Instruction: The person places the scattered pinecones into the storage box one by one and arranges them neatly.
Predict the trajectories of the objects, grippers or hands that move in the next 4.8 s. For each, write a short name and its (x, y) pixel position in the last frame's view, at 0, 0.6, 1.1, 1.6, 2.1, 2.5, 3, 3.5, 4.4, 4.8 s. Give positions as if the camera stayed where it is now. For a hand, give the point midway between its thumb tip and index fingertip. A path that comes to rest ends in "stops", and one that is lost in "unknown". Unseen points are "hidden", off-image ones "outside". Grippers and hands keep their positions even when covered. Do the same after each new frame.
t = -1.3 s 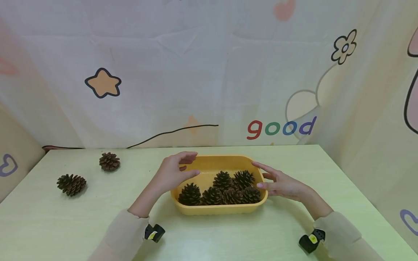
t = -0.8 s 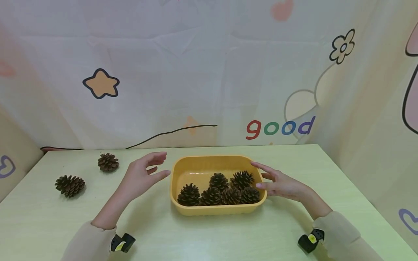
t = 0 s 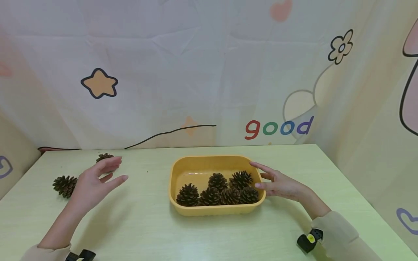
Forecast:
brown pinecone: (66, 186) (66, 186) (66, 186) (66, 186) (66, 186) (66, 186) (68, 186) (69, 186) (77, 186) (90, 184)
left hand: (133, 164) (104, 163) (85, 163) (77, 166) (75, 169) (81, 172) (80, 174) (79, 176) (88, 175) (100, 174)

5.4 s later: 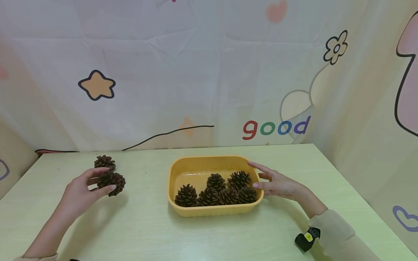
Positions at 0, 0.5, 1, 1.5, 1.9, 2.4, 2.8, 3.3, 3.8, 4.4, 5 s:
brown pinecone: (112, 183) (131, 179) (148, 177) (165, 173) (179, 169) (190, 168) (194, 171) (199, 176) (202, 177) stops
left hand: (122, 173) (140, 170) (155, 168) (172, 166) (185, 163) (197, 163) (201, 166) (206, 172) (208, 173) (208, 172) (200, 166)

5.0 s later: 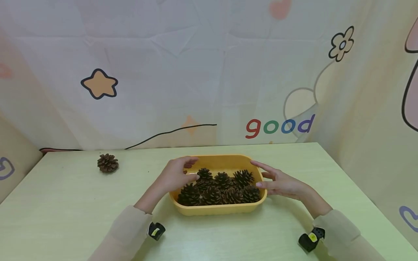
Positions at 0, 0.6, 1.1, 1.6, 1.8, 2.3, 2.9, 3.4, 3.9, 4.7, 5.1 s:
left hand: (202, 165) (184, 161) (164, 158) (147, 154) (142, 153) (126, 149) (117, 147) (118, 151) (119, 155) stops

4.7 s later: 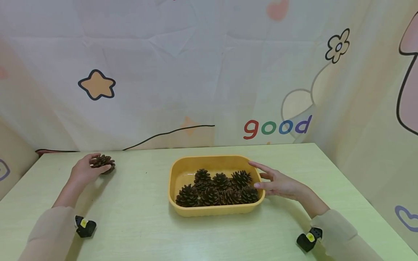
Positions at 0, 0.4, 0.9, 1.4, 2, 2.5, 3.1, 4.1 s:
round brown pinecone: (103, 163) (106, 165) (119, 168) (136, 168) (157, 168) (172, 167) (182, 171) (185, 175)
left hand: (115, 156) (118, 157) (129, 160) (146, 160) (166, 161) (179, 161) (189, 165) (193, 171)

